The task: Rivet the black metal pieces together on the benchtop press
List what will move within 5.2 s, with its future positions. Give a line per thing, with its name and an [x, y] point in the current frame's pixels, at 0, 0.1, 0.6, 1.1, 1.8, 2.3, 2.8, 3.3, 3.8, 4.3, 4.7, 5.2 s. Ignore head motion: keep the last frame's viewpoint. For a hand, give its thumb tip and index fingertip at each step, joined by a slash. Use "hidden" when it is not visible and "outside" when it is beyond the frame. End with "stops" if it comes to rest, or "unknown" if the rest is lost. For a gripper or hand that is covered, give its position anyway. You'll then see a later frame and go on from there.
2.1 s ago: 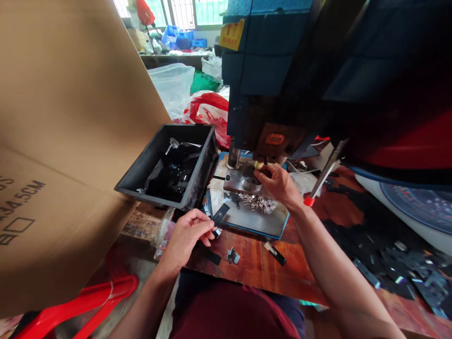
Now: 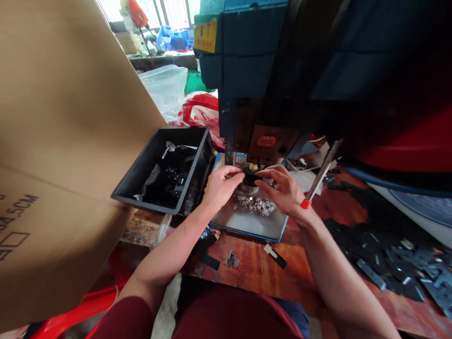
black strip with silver tab: [275, 256] [275, 256] [275, 256] [275, 256] [275, 256] [275, 256] [275, 256] [275, 256] [276, 254] [331, 220] [349, 230] [349, 230]
pale green plastic basket: hidden hidden hidden hidden hidden hidden outside [363, 237] [355, 220] stops
left hand: [244, 175]/[244, 174] [244, 173]/[244, 171] [242, 174]/[246, 173] [242, 176]/[246, 176] [238, 173]/[237, 170] [237, 194]/[240, 190] unknown
right hand: [256, 181]/[255, 175] [256, 178]/[255, 172] [256, 181]/[252, 175] [252, 188]/[251, 175] [308, 236]/[305, 220] [341, 229]/[337, 214] [315, 230]/[313, 216] [313, 238]/[314, 223] [274, 254]/[279, 256] [329, 234]/[337, 227] [268, 202]/[264, 197] [265, 191]/[252, 171]

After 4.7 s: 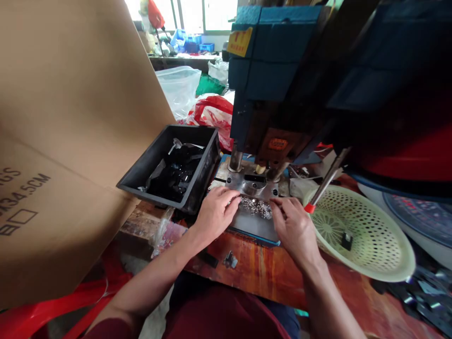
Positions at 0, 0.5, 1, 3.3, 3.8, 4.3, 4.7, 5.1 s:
black metal strip: [208, 258] [208, 258] [208, 258] hidden hidden [251, 236] [243, 236] [249, 229]
left hand: [239, 198]/[243, 195] [249, 187]/[249, 177] [241, 191]/[241, 178] unknown
right hand: [272, 203]/[268, 199] [269, 194]/[258, 173] [278, 205]/[274, 181] unknown

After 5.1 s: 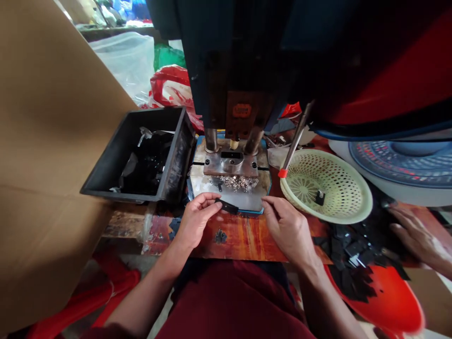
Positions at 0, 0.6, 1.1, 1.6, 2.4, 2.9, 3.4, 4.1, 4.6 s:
black metal strip: [227, 206] [227, 200] [238, 213] [229, 209] [218, 199] [209, 197] [206, 198] [199, 228] [204, 230]
left hand: [225, 203]/[221, 198] [221, 201]/[215, 200] [235, 211]/[229, 211] [227, 209]/[225, 211] [216, 200]/[213, 202] [206, 198]/[205, 202] [202, 199]/[202, 203] [196, 228]/[200, 231] [197, 211]/[201, 215]
right hand: [266, 205]/[260, 202] [254, 211]/[248, 210] [248, 211]/[249, 221] [254, 203]/[250, 203] [241, 212]/[238, 208] [243, 166]/[240, 167] [234, 154]/[235, 162] [234, 163]/[235, 167] [235, 166]/[234, 170]

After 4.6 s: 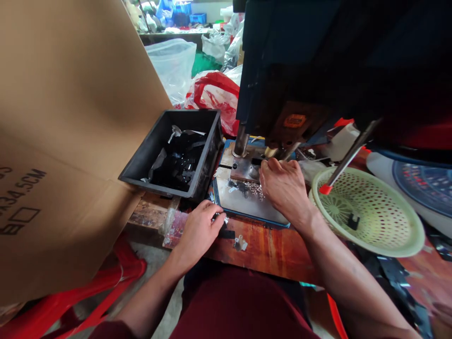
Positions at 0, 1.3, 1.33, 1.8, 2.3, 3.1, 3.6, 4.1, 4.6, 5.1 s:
left hand: [224, 213]/[227, 217] [242, 199]/[243, 189] [242, 200]/[243, 190] [244, 206]/[243, 193] [244, 201]/[245, 189] [241, 199]/[243, 190] stops
right hand: [266, 174]/[264, 177] [259, 173]/[255, 172] [259, 173]/[255, 173] [266, 160]/[263, 161] [264, 167]/[261, 163] [265, 168]/[261, 161] [263, 167]/[261, 165] [264, 171]/[259, 167] [264, 170]/[261, 161] [263, 170]/[261, 161]

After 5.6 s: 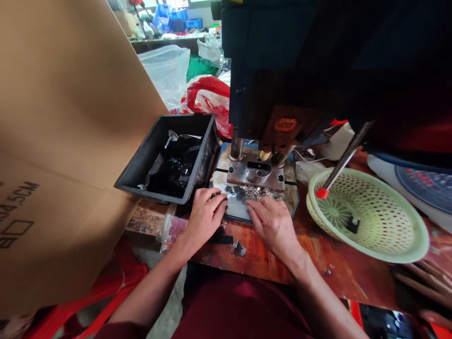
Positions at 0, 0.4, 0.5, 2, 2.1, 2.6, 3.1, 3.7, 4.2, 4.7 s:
small silver metal tab: [231, 191] [231, 191] [229, 206] [255, 211] [257, 211] [254, 209] [260, 207] [254, 206] [254, 187] [253, 164]
left hand: [225, 202]/[229, 196] [224, 205]/[228, 201] [223, 204]/[227, 200] [252, 206]/[250, 204] [255, 207]/[252, 205] [252, 210]/[246, 206] unknown
right hand: [251, 205]/[247, 202] [232, 215]/[235, 201] [231, 217]/[233, 205] [260, 215]/[259, 216] [260, 213]/[259, 219] [260, 210]/[259, 217] [260, 213]/[255, 201] [261, 208]/[256, 205] [267, 190]/[263, 192] [270, 197]/[265, 198]

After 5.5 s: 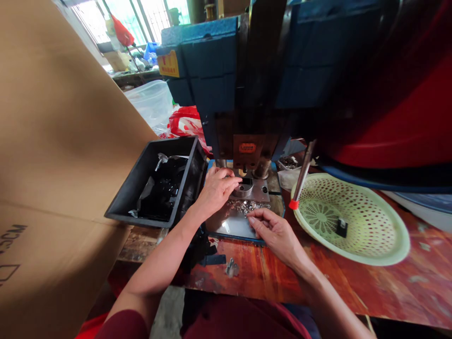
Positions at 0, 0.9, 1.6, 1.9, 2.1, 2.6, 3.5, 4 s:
black metal strip: [245, 181] [245, 181] [245, 181] [241, 182] [249, 177] [244, 243] [305, 222] [341, 210]
left hand: [237, 183]/[244, 181] [234, 181]/[240, 178] [218, 211]/[224, 210] [225, 216]/[230, 215] [227, 215]/[231, 215] [240, 237]/[241, 245] [265, 238]/[259, 232] [266, 244]/[260, 245]
right hand: [248, 218]/[247, 219] [265, 214]/[259, 216] [303, 195]/[292, 197] [247, 183]/[249, 181] [243, 179]/[247, 178] [246, 243]/[246, 242] [290, 225]/[290, 223] unknown

